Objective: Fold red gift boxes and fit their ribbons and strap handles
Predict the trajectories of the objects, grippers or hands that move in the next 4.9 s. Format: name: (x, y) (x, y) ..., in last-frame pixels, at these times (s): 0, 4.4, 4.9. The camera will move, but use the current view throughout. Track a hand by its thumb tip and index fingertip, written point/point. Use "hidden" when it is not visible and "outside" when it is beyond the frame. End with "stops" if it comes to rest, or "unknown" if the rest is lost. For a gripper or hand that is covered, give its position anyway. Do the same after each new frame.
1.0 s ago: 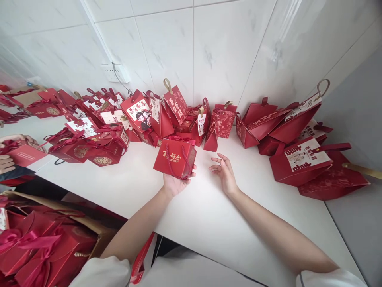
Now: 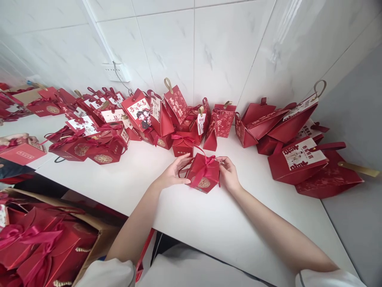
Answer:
right hand: (217, 164)/(217, 160) (210, 184)/(211, 174) (209, 181)/(209, 173)

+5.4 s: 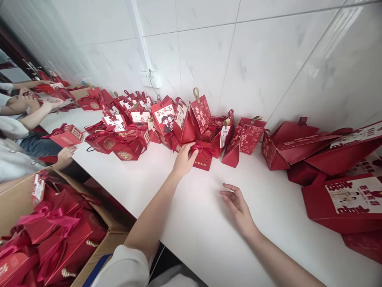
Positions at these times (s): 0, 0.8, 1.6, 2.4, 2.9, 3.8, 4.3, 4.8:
small red gift box with ribbon bow: (202, 156) (217, 175) (211, 200) (211, 204) (211, 204) (208, 183) stops
left hand: (197, 150)/(197, 144) (211, 186)/(213, 154) (213, 167)/(217, 170) (204, 179)/(214, 178) (211, 198)/(216, 196) (213, 175)/(210, 176) stops
right hand: (226, 195)/(225, 187) (235, 188)/(234, 176) (240, 187)/(233, 187) (218, 188)/(214, 188) (220, 201)/(218, 202) (226, 201)/(220, 205) (230, 173)/(233, 178) (213, 199)/(216, 207)

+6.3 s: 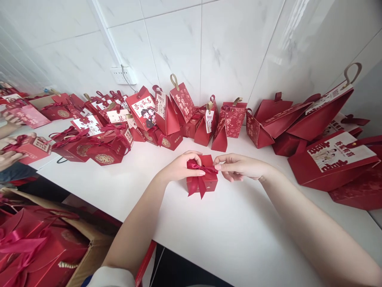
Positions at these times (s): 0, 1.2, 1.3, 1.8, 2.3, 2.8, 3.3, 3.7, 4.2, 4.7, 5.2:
left hand: (206, 173)/(201, 167) (192, 163)/(190, 161) (192, 164)/(191, 160) (196, 168)/(189, 173) (193, 163)/(186, 171) (191, 166)/(184, 171) (203, 163)/(199, 162) (205, 170)/(202, 169) stops
right hand: (215, 168)/(217, 173) (213, 156)/(216, 167) (212, 159)/(216, 167) (216, 172)/(218, 172) (213, 165)/(220, 172) (213, 165)/(222, 172) (212, 160)/(212, 154) (212, 153)/(212, 149) (194, 189)/(194, 194) (201, 192)/(198, 201) (206, 193)/(196, 195)

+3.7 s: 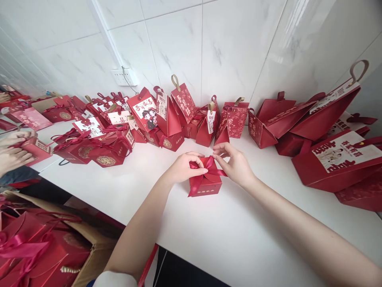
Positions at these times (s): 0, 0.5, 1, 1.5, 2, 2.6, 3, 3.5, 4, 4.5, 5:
left hand: (208, 171)/(204, 170) (208, 172)/(203, 171) (209, 173)/(205, 172) (208, 171)/(204, 171) (206, 172)/(203, 171) (186, 149)/(190, 152) (202, 168)/(201, 167) (206, 172)/(204, 171) stops
right hand: (215, 154)/(215, 150) (197, 191)/(198, 196) (204, 194)/(202, 203) (211, 195)/(200, 198) (217, 172)/(230, 178) (224, 158)/(230, 164) (197, 191)/(193, 177) (192, 186)/(186, 186) (187, 199)/(182, 198) (189, 184)/(188, 186) (189, 200)/(187, 191)

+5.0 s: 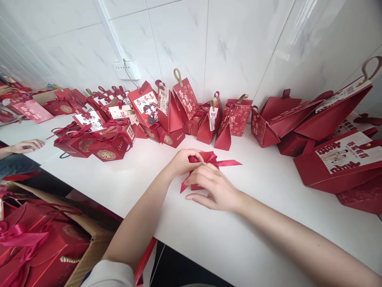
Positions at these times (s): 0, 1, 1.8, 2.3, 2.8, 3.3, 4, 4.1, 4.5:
left hand: (207, 165)/(203, 165) (198, 156)/(188, 161) (197, 166)/(202, 154) (206, 162)/(204, 165) stops
right hand: (188, 196)/(187, 187) (213, 149)/(217, 160) (215, 161)/(212, 154) (218, 158)/(214, 154) (222, 164)/(214, 163) (218, 184)/(210, 160) (226, 189)/(209, 168) (226, 186)/(210, 162) (225, 177)/(214, 159)

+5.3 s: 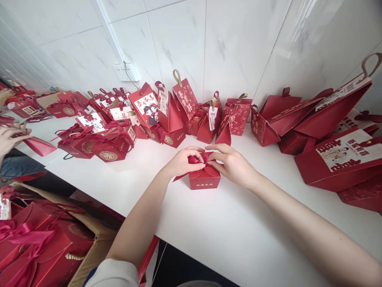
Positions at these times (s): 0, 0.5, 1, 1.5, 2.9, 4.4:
small red gift box with ribbon bow: (204, 171) (204, 172) (203, 171) (204, 171) (204, 172) (211, 156)
left hand: (205, 166)/(204, 164) (205, 165)/(203, 165) (204, 163)/(205, 161) (206, 164)/(204, 164) (188, 163)/(195, 158) (204, 169)/(201, 142)
right hand: (211, 160)/(207, 164) (212, 165)/(208, 168) (225, 166)/(212, 157) (231, 165)/(212, 156) (214, 152)/(208, 156) (214, 167)/(219, 140)

